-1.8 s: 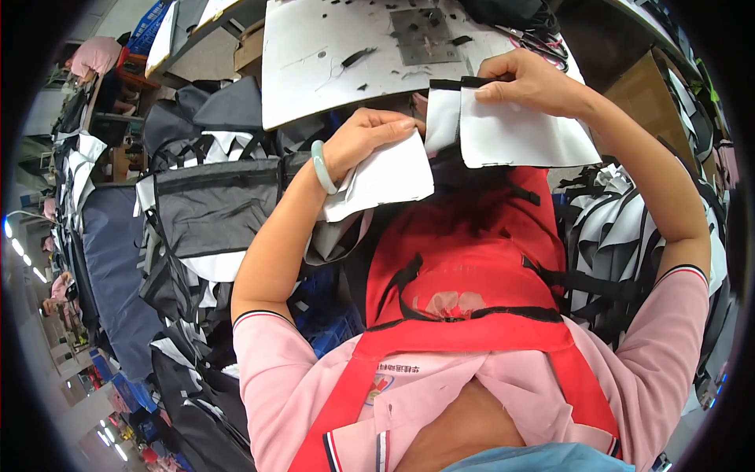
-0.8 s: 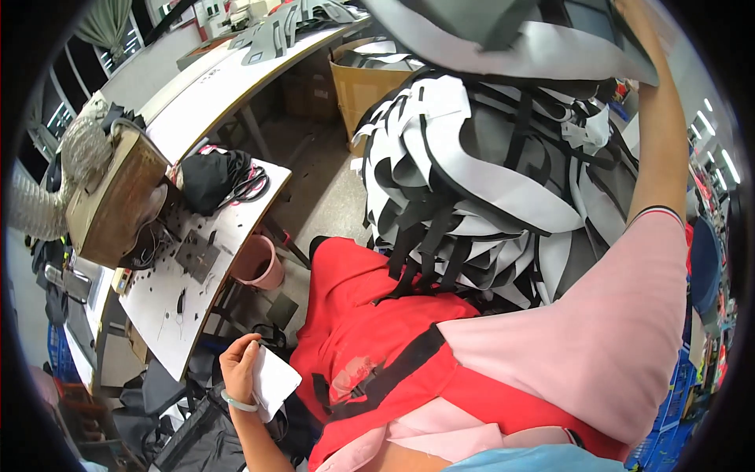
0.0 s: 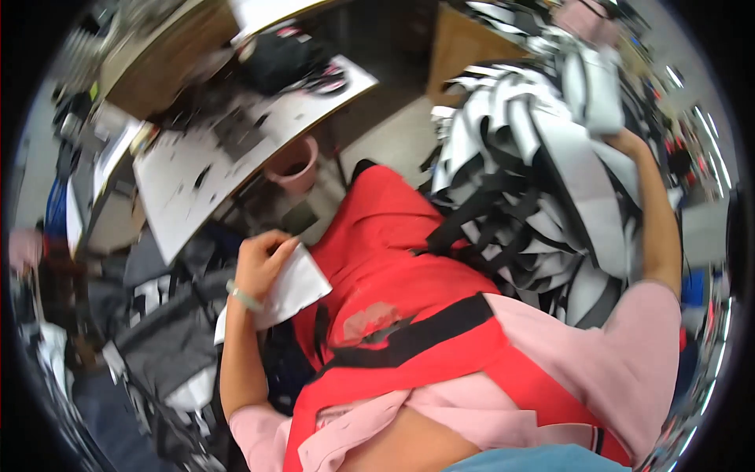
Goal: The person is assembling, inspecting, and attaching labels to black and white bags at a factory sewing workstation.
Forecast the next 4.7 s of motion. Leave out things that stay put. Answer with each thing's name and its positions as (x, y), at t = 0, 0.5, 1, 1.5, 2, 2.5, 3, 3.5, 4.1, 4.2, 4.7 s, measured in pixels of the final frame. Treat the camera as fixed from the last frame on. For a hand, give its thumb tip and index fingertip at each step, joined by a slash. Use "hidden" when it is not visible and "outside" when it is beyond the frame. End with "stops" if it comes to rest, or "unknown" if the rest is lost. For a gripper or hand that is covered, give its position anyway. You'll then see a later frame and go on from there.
gray and white bag panel with black trim: (578, 136) (561, 113) (561, 113) (561, 113) (561, 113) (561, 113) (561, 113) (561, 113) (561, 113) (561, 113) hidden
gray and white bag panel with black trim: (277, 295) (243, 294) (258, 325) (247, 271) (258, 242) (250, 220) (293, 168) (304, 153) (300, 155) (301, 154) (285, 229)
gray and white bag panel with black trim: (171, 360) (171, 360) (171, 360) (169, 343) (171, 351) (193, 313) (203, 255) (218, 220) (219, 225) (216, 228) (228, 289)
left hand: (294, 241)/(291, 244) (313, 234)/(307, 235) (223, 315)/(215, 305) (203, 283)/(188, 273) (219, 286)/(215, 277) (229, 263)/(229, 251) (219, 168)/(226, 157) (225, 134)/(227, 130) (220, 125)/(223, 120) (219, 125)/(223, 119) (249, 191)/(244, 207)
right hand: (606, 137)/(599, 127) (315, 59)/(302, 59) (294, 330)/(253, 326) (322, 245)/(296, 261) (301, 217)/(279, 223) (254, 260)/(221, 233) (245, 143)/(248, 143) (245, 117)/(254, 103) (242, 109)/(253, 94) (241, 108)/(251, 94) (293, 206)/(280, 211)

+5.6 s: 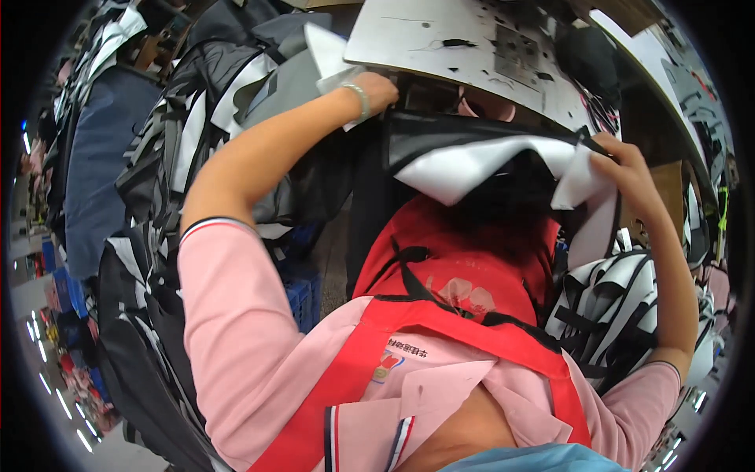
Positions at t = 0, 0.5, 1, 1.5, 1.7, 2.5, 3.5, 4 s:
gray and white bag panel with black trim: (495, 159) (523, 199) (563, 182) (573, 158) (573, 154) (569, 147) (672, 296) (618, 376)
gray and white bag panel with black trim: (301, 118) (321, 195) (457, 146) (451, 112) (453, 108) (452, 100) (472, 205) (502, 258)
left hand: (385, 108)/(386, 106) (429, 135)/(402, 143) (569, 99)/(553, 109) (539, 53)/(535, 56) (537, 51)/(532, 51) (529, 35)/(535, 40) (523, 189)/(511, 191) (543, 257)/(539, 248)
right hand: (592, 163)/(589, 163) (568, 205)/(570, 195) (574, 156)/(574, 144) (576, 101)/(570, 98) (576, 95)/(568, 93) (575, 79)/(570, 81) unknown

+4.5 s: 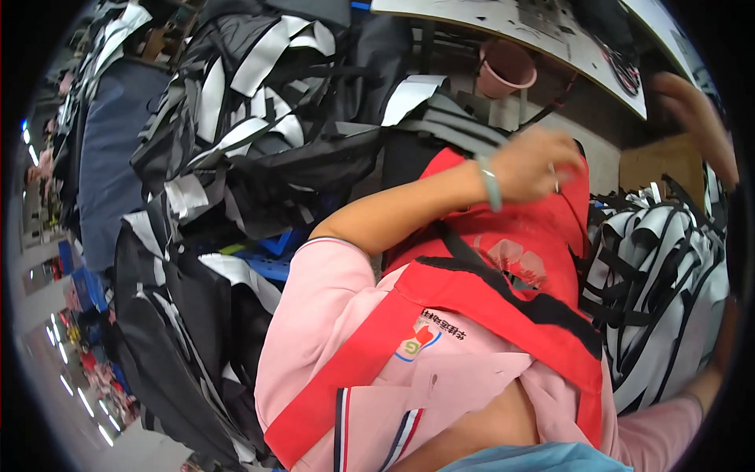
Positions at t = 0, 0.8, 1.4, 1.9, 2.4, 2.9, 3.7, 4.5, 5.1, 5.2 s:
gray and white bag panel with black trim: (442, 124) (466, 87) (602, 107) (589, 86) (582, 81) (584, 81) (510, 114) (568, 94) (601, 106) (601, 102)
gray and white bag panel with black trim: hidden (333, 156) (471, 104) (481, 63) (480, 63) (483, 62) (282, 65) (406, 138) (466, 76) (466, 66)
left hand: (554, 179)/(562, 172) (476, 203)/(473, 207) (568, 46)/(560, 54) (550, 0)/(547, 5) outside outside (347, 69)/(348, 54) (500, 131)/(502, 124) (564, 29)/(556, 28) (562, 20)/(553, 18)

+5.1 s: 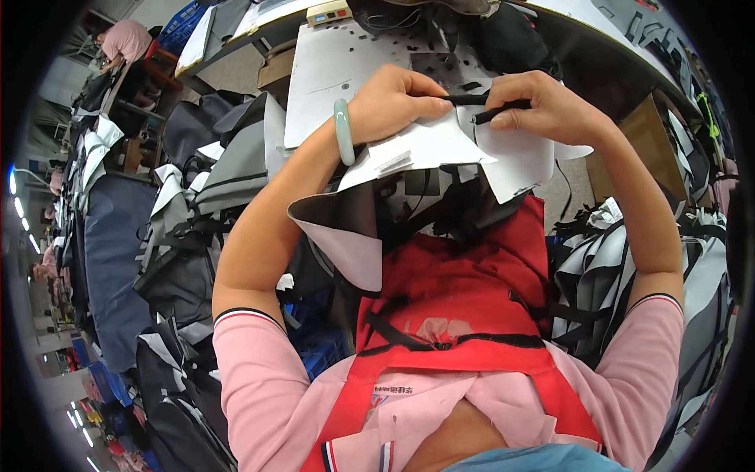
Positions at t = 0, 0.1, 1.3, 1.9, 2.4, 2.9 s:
gray and white bag panel with black trim: (507, 177) (509, 170) (507, 147) (508, 155) (511, 180) hidden
gray and white bag panel with black trim: (366, 206) (368, 192) (378, 161) (387, 171) (382, 200) (368, 281)
left hand: (450, 110)/(446, 107) (449, 96)/(445, 93) (440, 62)/(435, 59) (445, 58)/(439, 53) (441, 126)/(438, 121) (414, 235)/(415, 223)
right hand: (496, 128)/(495, 113) (494, 114)/(494, 102) (476, 73)/(479, 72) (482, 71)/(487, 72) (506, 120)/(507, 106) unknown

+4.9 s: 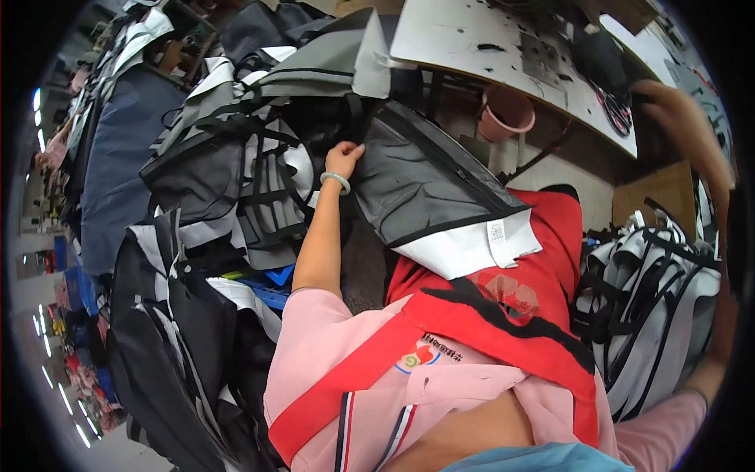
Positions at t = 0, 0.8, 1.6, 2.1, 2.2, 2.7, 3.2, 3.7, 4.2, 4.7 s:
gray and white bag panel with black trim: (436, 189) (513, 211) (538, 191) (528, 203) (527, 208) (530, 209) (612, 155) (592, 132) (594, 127) (606, 131)
gray and white bag panel with black trim: (324, 65) (404, 147) (439, 153) (435, 157) (435, 160) (434, 169) (484, 133) (478, 127) stops
left hand: (363, 149)/(355, 148) (558, 180)/(549, 184) (540, 144)/(542, 128) (501, 171)/(498, 161) (502, 177)/(497, 168) (506, 178)/(502, 173) (597, 69)/(589, 72) (574, 57)/(567, 57) (569, 47)/(563, 49) (562, 35)/(564, 40)
right hand: (652, 104)/(644, 89) (548, 212)/(530, 192) (522, 153)/(513, 140) (518, 188)/(516, 179) (517, 191)/(517, 183) (528, 195)/(525, 185) (614, 88)/(610, 90) (592, 74)/(585, 71) (593, 62)/(589, 62) (608, 69)/(605, 73)

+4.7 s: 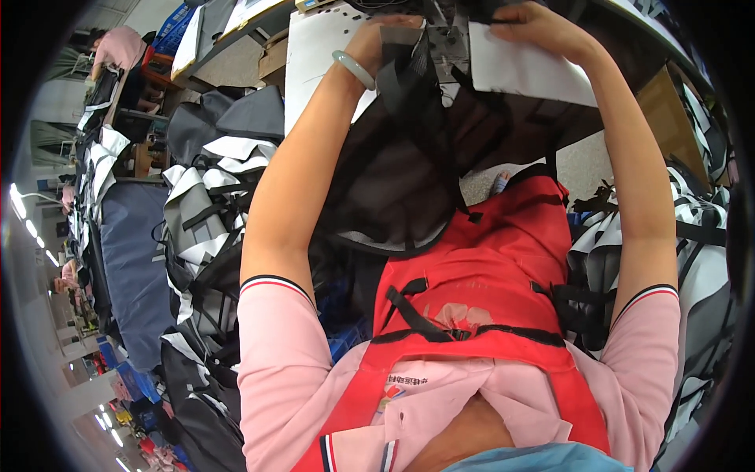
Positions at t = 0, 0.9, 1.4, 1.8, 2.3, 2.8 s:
gray and white bag panel with black trim: (525, 106) (408, 177) (406, 217) (481, 259) (535, 173) (539, 134)
gray and white bag panel with black trim: (389, 171) (269, 269) (295, 339) (334, 370) (377, 195) (385, 161)
left hand: (420, 24)/(429, 26) (322, 207)/(323, 193) (365, 278)/(347, 311) (486, 435)/(444, 427) (415, 113)/(424, 101) (435, 57)/(431, 50)
right hand: (493, 29)/(497, 32) (453, 262)/(449, 245) (445, 257)/(443, 242) (544, 376)/(530, 360) (502, 125)/(505, 110) (502, 63)/(506, 59)

